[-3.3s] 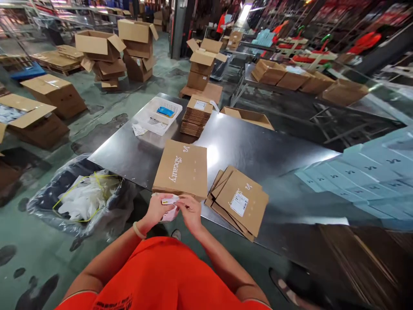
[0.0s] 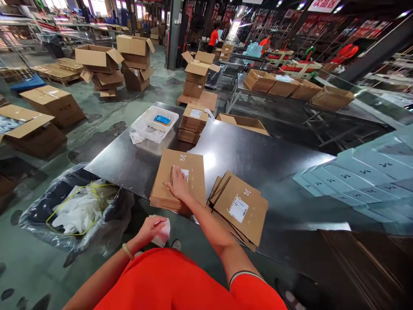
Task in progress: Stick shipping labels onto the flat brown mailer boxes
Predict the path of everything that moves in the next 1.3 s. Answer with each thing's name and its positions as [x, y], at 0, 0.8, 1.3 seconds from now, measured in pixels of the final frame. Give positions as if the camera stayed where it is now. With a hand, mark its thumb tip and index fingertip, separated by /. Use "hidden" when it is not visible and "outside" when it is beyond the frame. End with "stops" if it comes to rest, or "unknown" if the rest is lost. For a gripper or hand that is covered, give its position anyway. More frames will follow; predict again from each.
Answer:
strip of white shipping labels: [162, 231] [176, 228] [158, 225]
flat brown mailer with white logo: [179, 177] [242, 207] [236, 210]
left hand: [165, 219]/[166, 217] [178, 232]/[180, 218] [147, 205]/[149, 202]
right hand: [173, 178]/[178, 166] [230, 209]/[236, 205] [165, 219]/[165, 212]

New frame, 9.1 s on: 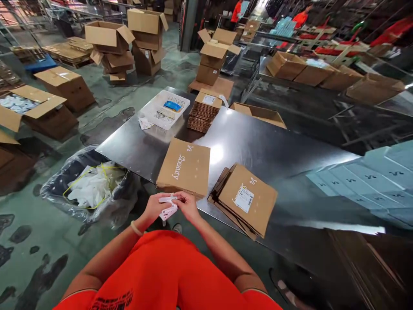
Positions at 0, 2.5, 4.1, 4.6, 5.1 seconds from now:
strip of white shipping labels: [168, 208] [166, 205] [176, 206] [163, 206] [172, 198]
flat brown mailer with white logo: hidden [184, 167] [250, 190] [247, 196] [247, 196]
left hand: [175, 205]/[173, 197] [171, 205]/[168, 197] [179, 211]/[180, 198] [150, 187]/[149, 190] [177, 201]/[174, 193]
right hand: [171, 201]/[171, 198] [168, 199]/[169, 197] [265, 201]/[266, 198] [167, 206]/[168, 199] [176, 197]/[176, 200]

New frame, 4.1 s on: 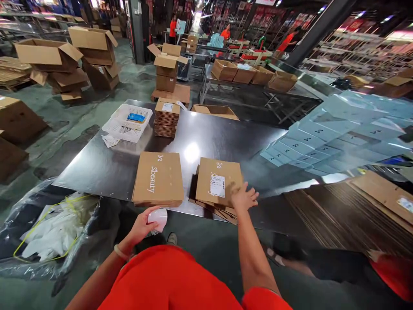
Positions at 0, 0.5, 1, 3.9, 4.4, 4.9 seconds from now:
strip of white shipping labels: [157, 220] [144, 224] [151, 213] [157, 204] [143, 215] [155, 221]
flat brown mailer box: hidden hidden hidden [159, 176] [159, 176] [216, 178]
left hand: [160, 224]/[160, 209] [125, 209]/[126, 211] [157, 214]/[153, 206] [162, 218]/[161, 215] [141, 205]/[142, 202] [158, 215]/[158, 210]
right hand: [233, 187]/[234, 184] [149, 222]/[148, 215] [156, 210]/[156, 213] [163, 171]/[163, 172] [160, 177]/[166, 168] [234, 187]/[235, 187]

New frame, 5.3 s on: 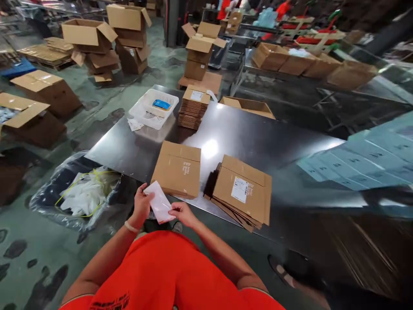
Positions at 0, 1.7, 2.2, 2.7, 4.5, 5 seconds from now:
strip of white shipping labels: [159, 202] [156, 201] [172, 204] [156, 204] [158, 197] [171, 201]
flat brown mailer box: [177, 168] [177, 169] [245, 181] [248, 189] [248, 189] hidden
flat brown mailer box: hidden hidden [176, 169] [176, 169] [176, 168] [251, 187]
left hand: [157, 191]/[149, 184] [156, 191]/[155, 182] [176, 205]/[176, 195] [145, 186]/[140, 186] [162, 189]/[158, 177] [175, 206]/[175, 194]
right hand: [164, 213]/[167, 214] [187, 168]/[195, 163] [259, 189]/[268, 190] [161, 204]/[162, 198] [194, 175]/[195, 176] [248, 189]/[255, 186]

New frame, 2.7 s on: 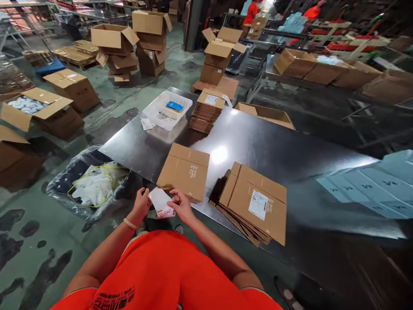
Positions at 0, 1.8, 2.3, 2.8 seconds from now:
strip of white shipping labels: [161, 203] [164, 197] [177, 202] [165, 211]
flat brown mailer box: [184, 171] [184, 170] [262, 199] [256, 203]
left hand: [152, 184]/[147, 184] [168, 189]/[165, 177] [180, 208]/[181, 196] [156, 190]/[155, 190]
right hand: [166, 204]/[168, 197] [202, 179]/[203, 181] [259, 200]/[266, 198] [167, 204]/[169, 199]

